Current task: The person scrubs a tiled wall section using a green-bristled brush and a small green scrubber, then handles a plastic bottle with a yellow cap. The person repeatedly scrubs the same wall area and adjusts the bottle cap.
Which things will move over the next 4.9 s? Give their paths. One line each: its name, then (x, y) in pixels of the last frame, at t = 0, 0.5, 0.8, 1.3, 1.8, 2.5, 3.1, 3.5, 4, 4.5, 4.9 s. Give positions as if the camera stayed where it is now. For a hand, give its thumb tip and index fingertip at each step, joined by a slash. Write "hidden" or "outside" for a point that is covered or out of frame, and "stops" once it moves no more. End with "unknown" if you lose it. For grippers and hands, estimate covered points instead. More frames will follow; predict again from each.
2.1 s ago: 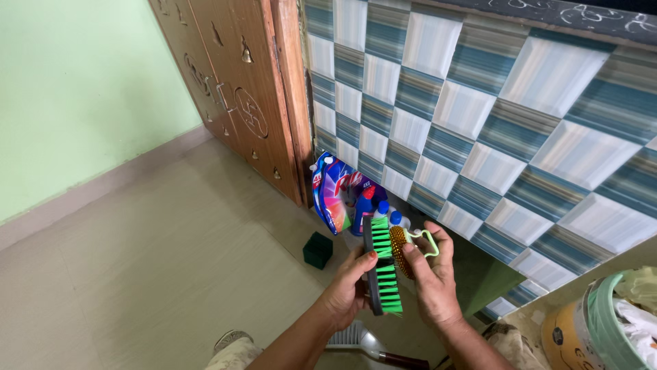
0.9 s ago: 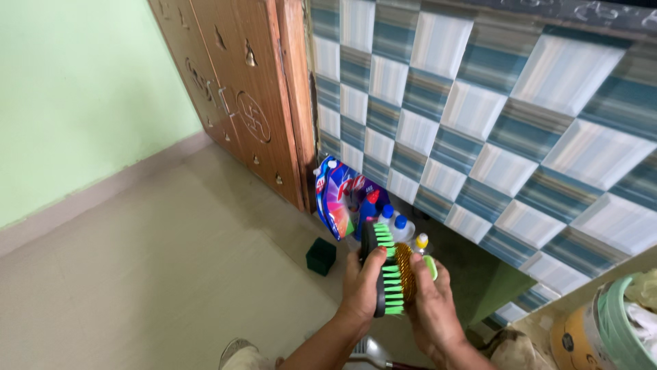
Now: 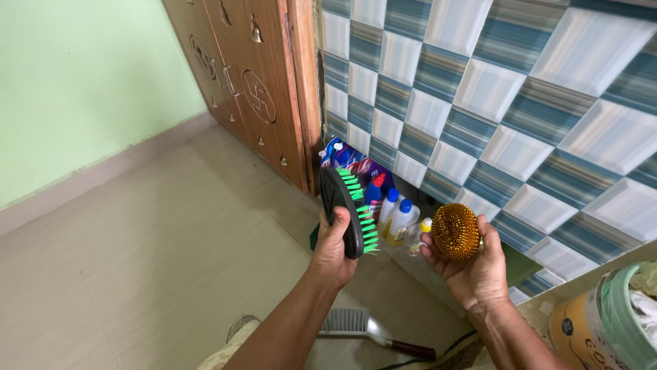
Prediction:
oval black brush with green bristles: (348, 213) (390, 242) (405, 269) (399, 243) (382, 239) (390, 254) (390, 258) (393, 262) (394, 255) (342, 231) (373, 251)
gold scrubber with light green handle: (456, 231) (444, 226) (431, 226) (459, 218) (395, 259) (454, 221) (433, 226) (445, 229) (425, 227) (391, 274) (399, 252)
left hand: (336, 212)/(340, 189) (395, 260)/(376, 218) (401, 269)/(393, 227) (375, 255)/(403, 220) (368, 222)/(394, 221) (370, 226)/(405, 241) (397, 256)/(386, 230) (402, 266)/(388, 246) (388, 243)/(385, 232) (345, 225)/(348, 214) (355, 228)/(390, 231)
right hand: (483, 214)/(445, 213) (451, 228)/(469, 205) (422, 242)/(454, 210) (463, 223)/(487, 202) (387, 285)/(412, 240) (458, 218)/(480, 203) (448, 217)/(433, 210) (461, 226)/(455, 215) (426, 232)/(443, 210) (390, 284)/(392, 252) (398, 273)/(418, 233)

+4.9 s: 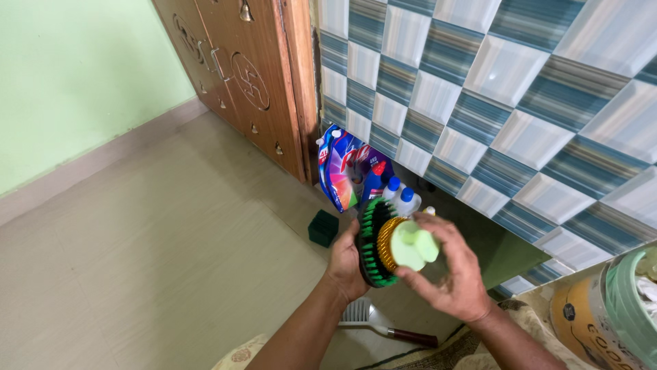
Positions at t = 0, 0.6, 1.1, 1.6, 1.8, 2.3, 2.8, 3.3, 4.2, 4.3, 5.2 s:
oval black brush with green bristles: (375, 243) (387, 254) (395, 249) (400, 252) (402, 250) (372, 238) (369, 238) (366, 237) (366, 242) (369, 241) (362, 232)
gold scrubber with light green handle: (404, 245) (416, 223) (470, 206) (434, 226) (460, 204) (442, 218) outside outside (531, 19) (472, 15) (347, 27)
left hand: (356, 218)/(392, 220) (368, 222)/(402, 234) (389, 241)/(394, 213) (397, 250)/(400, 219) (394, 246)/(403, 218) (351, 223)/(370, 209) (347, 223)/(360, 208) (342, 224)/(356, 209) (350, 221)/(367, 208) (351, 221)/(368, 209) (346, 219)/(360, 202)
right hand: (403, 266)/(424, 223) (412, 240)/(437, 200) (460, 210)/(493, 179) (433, 244)/(448, 193) (463, 205)/(476, 185) (463, 205)/(448, 201) outside (641, 131)/outside (502, 55)/(525, 16) (461, 54)/(454, 15) (369, 52)/(333, 34)

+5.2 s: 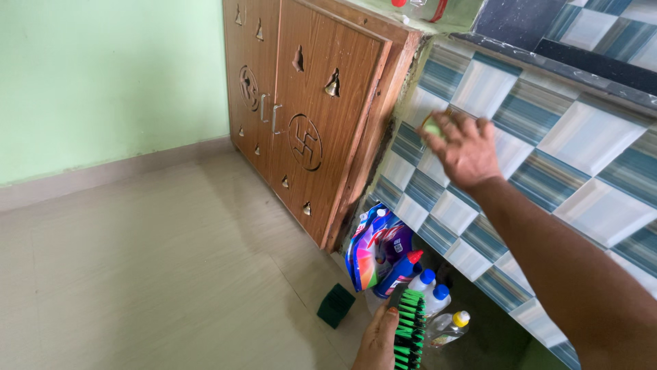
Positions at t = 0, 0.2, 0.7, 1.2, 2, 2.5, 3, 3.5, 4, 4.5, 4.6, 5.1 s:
oval black brush with green bristles: (408, 330) (405, 327) (408, 332) (404, 333) (432, 316) (445, 344) (456, 340) (492, 351) (485, 355) (630, 197) (573, 232) (643, 269)
gold scrubber with light green handle: (435, 127) (443, 98) (419, 123) (400, 209) outside (485, 360) (503, 360) outside outside (444, 349) (443, 349) (436, 343)
left hand: (393, 309)/(407, 293) (390, 306)/(404, 292) (392, 307)/(404, 294) (392, 307)/(393, 290) (402, 296)/(428, 292) (405, 312)/(460, 299) (423, 306)/(460, 304) (465, 332)/(465, 321) (473, 334)/(460, 347) (428, 321)/(441, 314) (428, 322)/(440, 315) (420, 310)/(426, 307)
right hand: (450, 153)/(420, 129) (447, 120)/(424, 100) (431, 142)/(405, 126) (406, 229)/(385, 216) outside/(601, 368) (488, 362)/(487, 339) (517, 364)/(514, 331) outside/(522, 340) outside/(499, 326) (602, 229)/(610, 201) (572, 255)/(555, 228) (623, 299)/(619, 265)

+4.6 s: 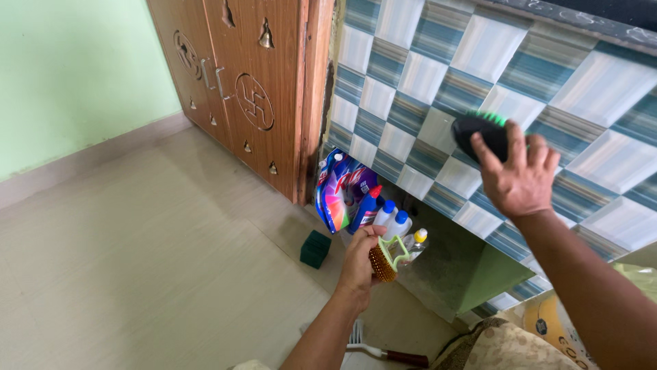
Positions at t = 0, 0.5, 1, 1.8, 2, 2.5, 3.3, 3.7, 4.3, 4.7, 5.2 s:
oval black brush with green bristles: (486, 140) (537, 160) (485, 248) (561, 243) outside outside (612, 150) outside (562, 255) (503, 275) (469, 262)
gold scrubber with light green handle: (388, 258) (381, 254) (392, 257) (390, 259) (389, 259) (391, 258) (397, 256) (394, 262) (397, 264) (394, 268) (400, 271)
left hand: (373, 240)/(384, 232) (363, 230)/(371, 228) (371, 231)/(383, 230) (371, 232)/(381, 231) (373, 232)/(385, 231) (374, 233)/(384, 232) (378, 233)/(387, 229) (384, 243)/(383, 234) (389, 246)/(386, 234) (383, 245)/(389, 236) (387, 243)/(399, 239)
right hand: (487, 161)/(471, 140) (525, 188)/(519, 160) (509, 257)/(471, 238) (571, 263)/(542, 243) outside outside (583, 182)/(579, 154) outside (577, 282)/(542, 255) (532, 258)/(496, 258) (498, 239)/(443, 239)

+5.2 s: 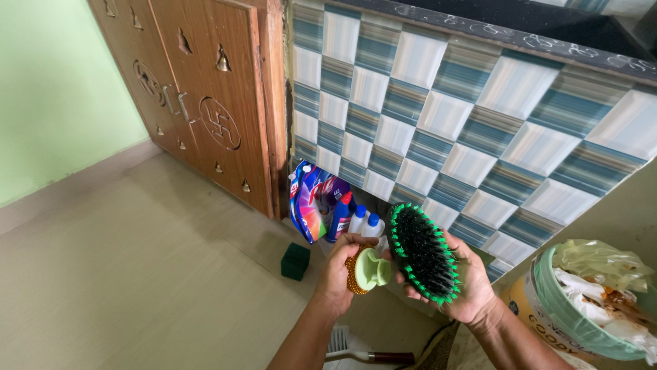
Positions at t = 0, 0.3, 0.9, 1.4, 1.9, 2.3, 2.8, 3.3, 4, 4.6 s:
oval black brush with green bristles: (423, 253) (420, 249) (468, 97) (418, 142) (380, 200) (375, 73) (360, 194) (325, 89) (310, 55) (309, 39)
gold scrubber with light green handle: (366, 270) (360, 263) (359, 263) (348, 256) (347, 254) (335, 249) (326, 247) (318, 245) (312, 247) (315, 250)
left hand: (353, 245)/(363, 240) (343, 240)/(353, 236) (339, 242)/(348, 235) (328, 241)/(339, 230) (325, 239)/(333, 229) (314, 239)/(322, 224) (305, 243)/(310, 225) (303, 240)/(303, 226) (298, 248)/(295, 231) (300, 249)/(298, 235)
right hand: (445, 229)/(399, 235) (446, 229)/(399, 235) (463, 128)/(463, 102) (419, 164)/(414, 143) (393, 212)/(378, 197) (386, 101)/(379, 77) (372, 210)/(360, 195) (337, 105)/(326, 96) (321, 82)/(310, 71) (325, 62)/(308, 43)

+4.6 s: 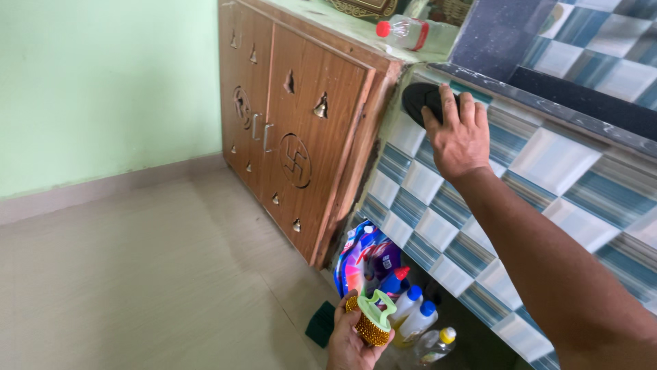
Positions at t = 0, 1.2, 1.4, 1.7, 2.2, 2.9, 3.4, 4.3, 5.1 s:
oval black brush with green bristles: (428, 105) outside outside outside outside outside (541, 299) (461, 292) (448, 247)
gold scrubber with light green handle: (370, 318) (411, 321) (416, 320) (411, 314) (413, 317) (414, 317) (413, 313) (402, 310) (400, 309)
left hand: (355, 311)/(354, 293) (392, 310)/(405, 299) (398, 309)/(407, 296) (393, 304)/(408, 296) (396, 308)/(407, 297) (396, 307)/(404, 293) (396, 304)/(399, 287) (387, 302)/(389, 285) (383, 298)/(386, 282)
right hand: (437, 130)/(426, 108) outside outside outside outside outside/(539, 354) (548, 319)/(529, 298) (482, 315)/(457, 288) (459, 269)/(445, 246)

